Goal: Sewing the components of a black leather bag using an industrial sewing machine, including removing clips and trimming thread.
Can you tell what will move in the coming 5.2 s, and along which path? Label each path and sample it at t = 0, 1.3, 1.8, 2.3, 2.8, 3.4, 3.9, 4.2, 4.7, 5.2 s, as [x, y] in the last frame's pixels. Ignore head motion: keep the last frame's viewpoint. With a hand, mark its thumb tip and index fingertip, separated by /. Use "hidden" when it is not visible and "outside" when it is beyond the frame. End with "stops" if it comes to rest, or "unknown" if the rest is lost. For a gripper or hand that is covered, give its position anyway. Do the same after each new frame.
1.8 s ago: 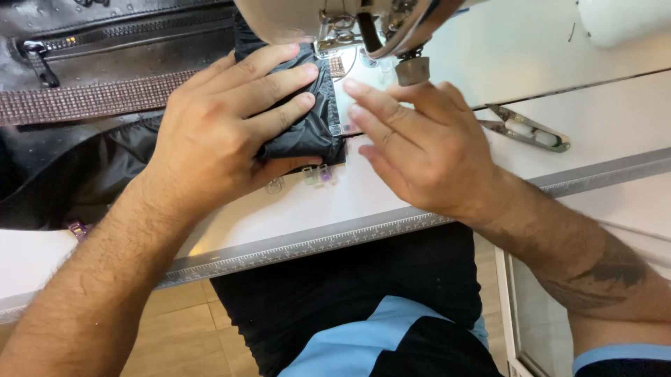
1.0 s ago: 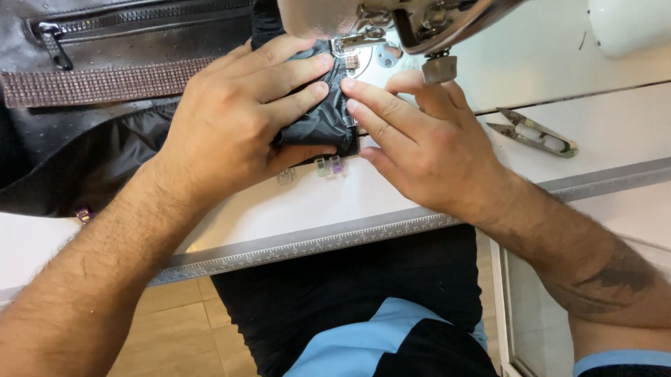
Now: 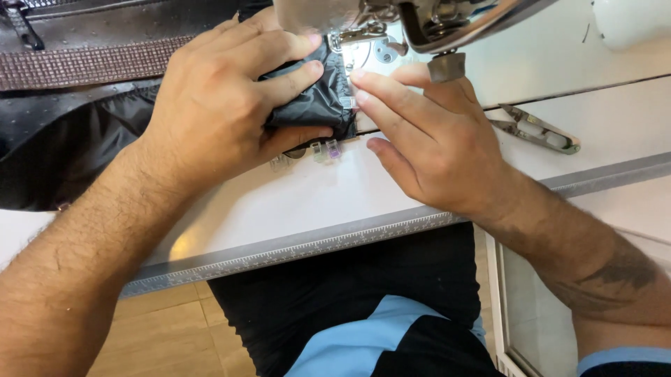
black leather bag: [110, 63] [124, 62] [122, 68] [127, 72] [115, 52] [60, 26] [19, 48] outside [89, 63] [102, 50]
pink sewing clip: [349, 103] [373, 104] [360, 84] stops
left hand: [337, 134]/[313, 68] [342, 95]/[327, 112] [337, 97]/[338, 121] [340, 101]/[330, 130] outside outside outside [202, 193]/[202, 201] [310, 99]/[317, 108] [334, 104]/[338, 118]
right hand: [364, 132]/[359, 97] [389, 108]/[387, 117] [371, 139]/[373, 142] [369, 138]/[375, 139] [359, 130]/[368, 109] [309, 86]/[313, 84] [349, 128]/[349, 114] [318, 136]/[316, 128] [350, 121]/[349, 112] [355, 142]/[357, 145]

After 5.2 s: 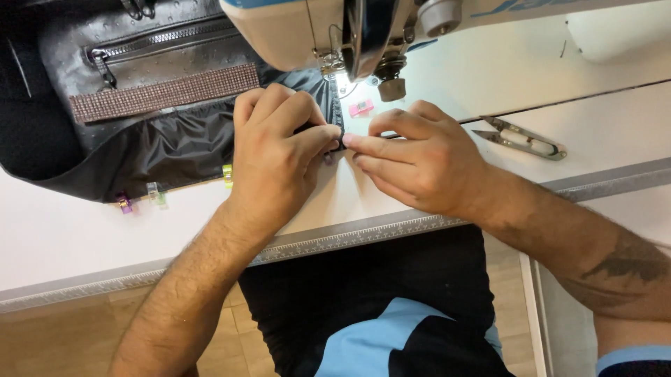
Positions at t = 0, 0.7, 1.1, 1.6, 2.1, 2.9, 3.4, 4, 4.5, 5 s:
black leather bag: [163, 94] [162, 100] [156, 101] [155, 107] [152, 97] [158, 88] [156, 89] [148, 85] [147, 81] [146, 78]
left hand: [335, 124]/[339, 135] [328, 136]/[334, 139] [331, 138]/[329, 138] [333, 145]/[329, 134] [324, 131]/[325, 122] [325, 138]/[318, 113] [322, 134]/[318, 125] [321, 117]/[316, 102] [324, 112]/[319, 95] [320, 106]/[315, 85]
right hand: [354, 154]/[355, 156] [355, 149]/[353, 142] [352, 144]/[335, 120] [353, 149]/[336, 124] [352, 146]/[335, 113] [356, 147]/[335, 124] [352, 147]/[337, 124] [353, 148]/[336, 111] [358, 142]/[350, 110] [357, 141]/[349, 109]

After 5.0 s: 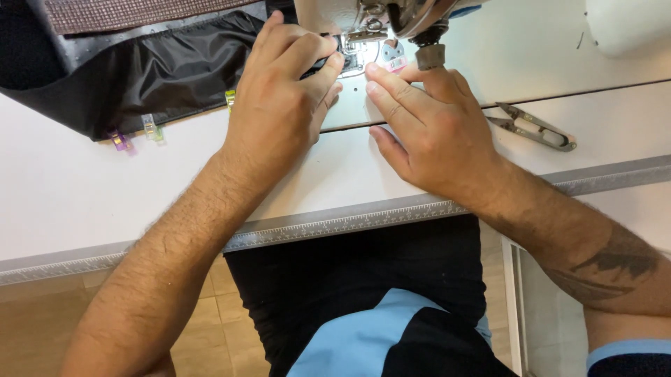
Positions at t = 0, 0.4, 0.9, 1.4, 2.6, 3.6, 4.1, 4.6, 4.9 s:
black leather bag: [152, 37] [152, 37] [143, 20] [134, 23] [160, 21] [154, 54] [148, 62] stops
left hand: [335, 84]/[333, 59] [330, 79]/[338, 59] [323, 44]/[308, 52] [337, 38]/[296, 44] [296, 38]/[342, 51] [329, 62]/[337, 60] [326, 63]/[336, 58] [326, 56]/[339, 52] [320, 56]/[336, 48]
right hand: [373, 121]/[368, 86] [375, 122]/[369, 86] [368, 133]/[356, 99] [350, 137]/[340, 105] [347, 135]/[338, 80] [338, 146]/[346, 88] [338, 141]/[347, 83] [338, 136]/[346, 79] [340, 134]/[348, 85]

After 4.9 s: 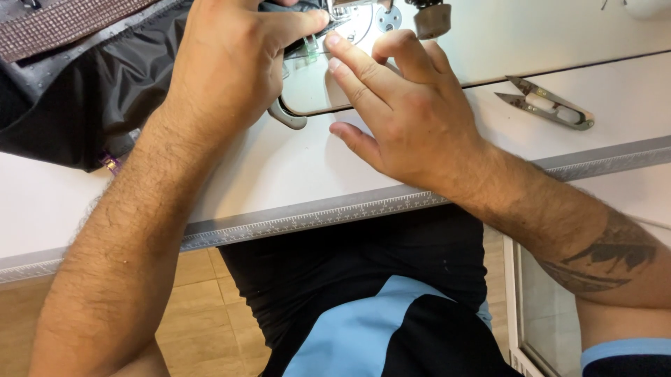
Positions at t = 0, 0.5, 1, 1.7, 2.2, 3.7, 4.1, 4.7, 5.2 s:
black leather bag: [100, 42] [61, 35] outside [243, 214] [244, 205] [217, 183] [213, 173] [212, 175] [222, 183]
pale green sewing clip: [310, 52] [310, 52] [310, 52] [310, 52] [310, 52] [310, 52] [310, 52] [310, 52] [343, 55]
left hand: [303, 26]/[321, 15] [311, 24]/[323, 13] [307, 43]/outside [301, 75]/[258, 57] [310, 32]/[280, 27] [320, 36]/outside [319, 32]/outside [331, 16]/outside [322, 46]/[299, 9]
right hand: [330, 118]/[336, 60] [344, 101]/[343, 62] [367, 90]/[368, 28] [352, 125]/[350, 95] [346, 130]/[347, 91] [377, 114]/[381, 82] [394, 111]/[405, 60] [394, 114]/[408, 66] [363, 117]/[356, 84]

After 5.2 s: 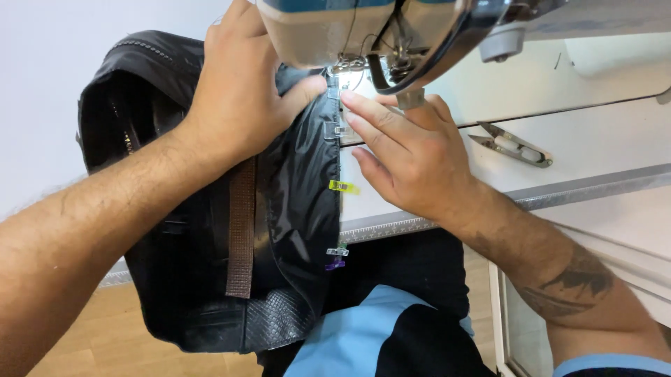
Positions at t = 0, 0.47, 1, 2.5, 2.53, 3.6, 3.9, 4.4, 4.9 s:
black leather bag: [225, 199] [227, 198] [231, 194] [217, 175] [217, 175] [227, 168] [216, 160] [219, 156] [213, 145]
left hand: [318, 83]/[299, 53] [320, 97]/[310, 52] [321, 87]/[299, 57] [282, 174]/[314, 147] [281, 173]/[312, 147] [285, 155]/[313, 132] [279, 157]/[308, 129] [290, 179]/[320, 160] [282, 168]/[316, 146]
right hand: [353, 145]/[346, 117] [337, 165]/[340, 123] [344, 152]/[334, 117] [351, 162]/[343, 132] [350, 163]/[342, 132] [351, 155]/[341, 117] [375, 155]/[374, 105] [353, 187]/[351, 145] [346, 173]/[350, 119]

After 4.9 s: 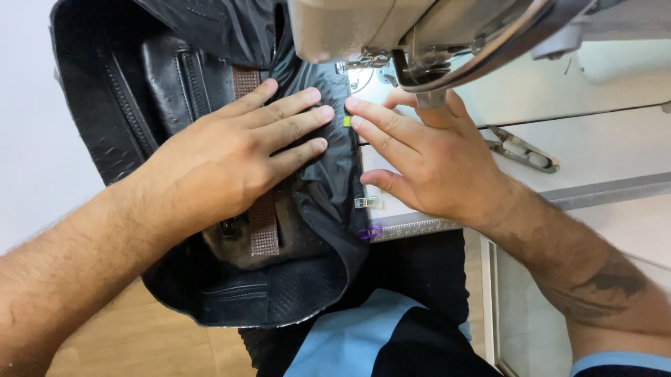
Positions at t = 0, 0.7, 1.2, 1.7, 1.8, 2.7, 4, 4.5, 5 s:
black leather bag: [215, 141] [209, 127] [208, 119] [202, 97] [200, 87] [197, 94] [201, 67] stops
yellow sewing clip: [348, 121] [373, 118] [378, 84] stops
pale green sewing clip: [366, 202] [366, 202] [366, 202] [366, 202] [366, 202] [366, 202] [366, 202] [360, 116] hidden
left hand: [287, 168]/[322, 145] [302, 205]/[321, 158] [278, 202]/[321, 153] [267, 181]/[314, 130] [263, 177]/[311, 129] [304, 168]/[306, 170] [317, 144]/[327, 119] [312, 139]/[311, 131] [308, 157]/[323, 127]
right hand: [353, 174]/[358, 119] [379, 157]/[382, 124] [361, 186]/[358, 145] [356, 173]/[355, 125] [354, 174]/[353, 122] [348, 183]/[352, 135] [376, 136]/[368, 125] [368, 138]/[370, 129] [380, 139]/[393, 110]

